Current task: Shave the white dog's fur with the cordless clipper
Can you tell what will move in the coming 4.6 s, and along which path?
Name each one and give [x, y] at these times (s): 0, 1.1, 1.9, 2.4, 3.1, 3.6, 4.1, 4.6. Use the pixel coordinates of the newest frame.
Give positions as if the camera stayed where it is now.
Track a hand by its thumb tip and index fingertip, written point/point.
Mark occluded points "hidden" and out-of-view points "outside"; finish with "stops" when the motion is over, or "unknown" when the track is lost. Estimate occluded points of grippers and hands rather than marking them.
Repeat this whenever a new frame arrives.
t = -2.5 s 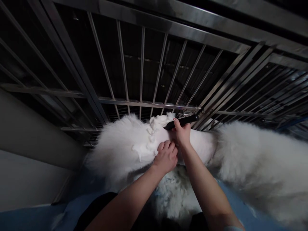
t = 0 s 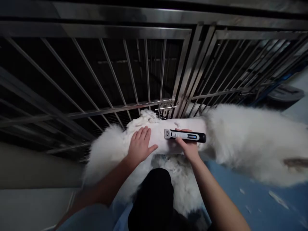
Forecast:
black and white cordless clipper: [185, 135] [185, 134] [191, 119] [182, 115] [184, 118] [184, 117] [182, 117] [175, 116]
left hand: [155, 144]/[150, 130] [158, 144]/[154, 132] [181, 146]/[176, 132] [185, 148]/[184, 137] [188, 148]/[189, 138] stops
right hand: [177, 137]/[184, 132] [174, 133]/[180, 131] [183, 118]/[185, 119] [175, 115]/[178, 118] [174, 118]/[179, 118] [174, 116]/[178, 117] [172, 115]/[174, 117] [168, 115]/[171, 117]

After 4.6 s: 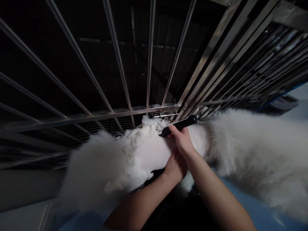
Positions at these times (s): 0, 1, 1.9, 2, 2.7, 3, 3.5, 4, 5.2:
black and white cordless clipper: [179, 126] [201, 124] [193, 127] [193, 127] [187, 125] [193, 127] [193, 131] [191, 128] hidden
right hand: [171, 124]/[173, 126] [186, 122]/[188, 122] [183, 125]/[186, 129] [183, 125]/[186, 128] [180, 123]/[182, 125] [183, 126]/[186, 128] [183, 130]/[186, 129] [180, 126]/[183, 129] unknown

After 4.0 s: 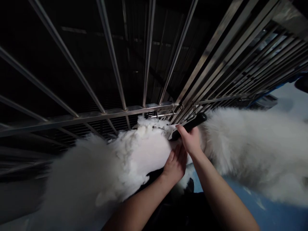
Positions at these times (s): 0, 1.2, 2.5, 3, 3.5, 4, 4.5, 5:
black and white cordless clipper: [188, 127] hidden [180, 147] [151, 170] [162, 170] [150, 168] [164, 169] [155, 162]
left hand: [184, 161]/[186, 150] [185, 162]/[187, 151] [107, 149]/[113, 142] [148, 149]/[148, 129] [153, 147]/[148, 135] [156, 144]/[150, 133] [159, 142]/[151, 132] [160, 140]/[150, 131]

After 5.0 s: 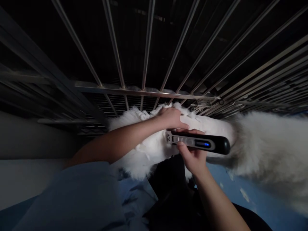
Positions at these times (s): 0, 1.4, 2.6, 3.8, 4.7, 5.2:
black and white cordless clipper: [198, 141] [189, 141] [206, 154] [204, 168] [218, 171] [212, 162]
left hand: [190, 128]/[178, 119] [190, 128]/[177, 119] [188, 133]/[180, 120] [185, 144]/[186, 118] [187, 140]/[183, 115] [187, 138]/[182, 115]
right hand: [181, 142]/[190, 135] [175, 141]/[183, 135] [185, 153]/[192, 143] [190, 169]/[198, 160] [194, 166]/[204, 159] [194, 164]/[206, 158]

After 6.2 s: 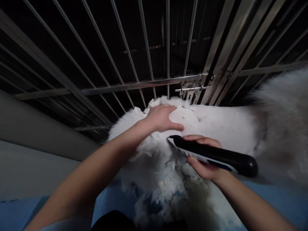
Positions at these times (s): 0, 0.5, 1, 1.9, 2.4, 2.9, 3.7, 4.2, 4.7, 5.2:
black and white cordless clipper: [213, 155] [212, 164] [200, 159] [210, 173] [206, 169] [224, 174] [208, 170] [214, 155] [191, 139] [203, 138]
left hand: [185, 128]/[176, 108] [177, 134]/[172, 109] [178, 132]/[171, 109] [180, 127]/[173, 105] [181, 126]/[174, 106] [181, 124]/[175, 106] [172, 149]/[164, 122] [171, 151]/[159, 122] stops
right hand: [181, 159]/[189, 145] [189, 161]/[192, 147] [184, 161]/[190, 147] [188, 169]/[201, 159] [188, 170]/[199, 158] [188, 167]/[196, 154] [187, 169]/[195, 155] [175, 150]/[185, 138] [172, 144]/[179, 132] [176, 143]/[185, 131]

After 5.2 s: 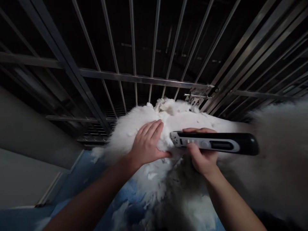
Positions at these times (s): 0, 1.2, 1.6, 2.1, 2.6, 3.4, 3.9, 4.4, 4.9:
black and white cordless clipper: [214, 142] [217, 148] [205, 148] [210, 154] [202, 152] [209, 167] [220, 169] [213, 172] [206, 164]
left hand: [171, 151]/[164, 123] [164, 159]/[159, 121] [162, 159]/[158, 120] [161, 157]/[158, 120] [160, 156]/[158, 119] [158, 156]/[157, 118] [158, 155]/[156, 118] [158, 154]/[156, 118] [159, 155]/[159, 119]
right hand: [186, 144]/[195, 134] [185, 152]/[191, 138] [180, 154]/[187, 140] [177, 157]/[183, 141] [175, 160]/[182, 143] [185, 164]/[193, 148] [189, 167]/[200, 152] [184, 168]/[193, 154] [182, 164]/[190, 149]

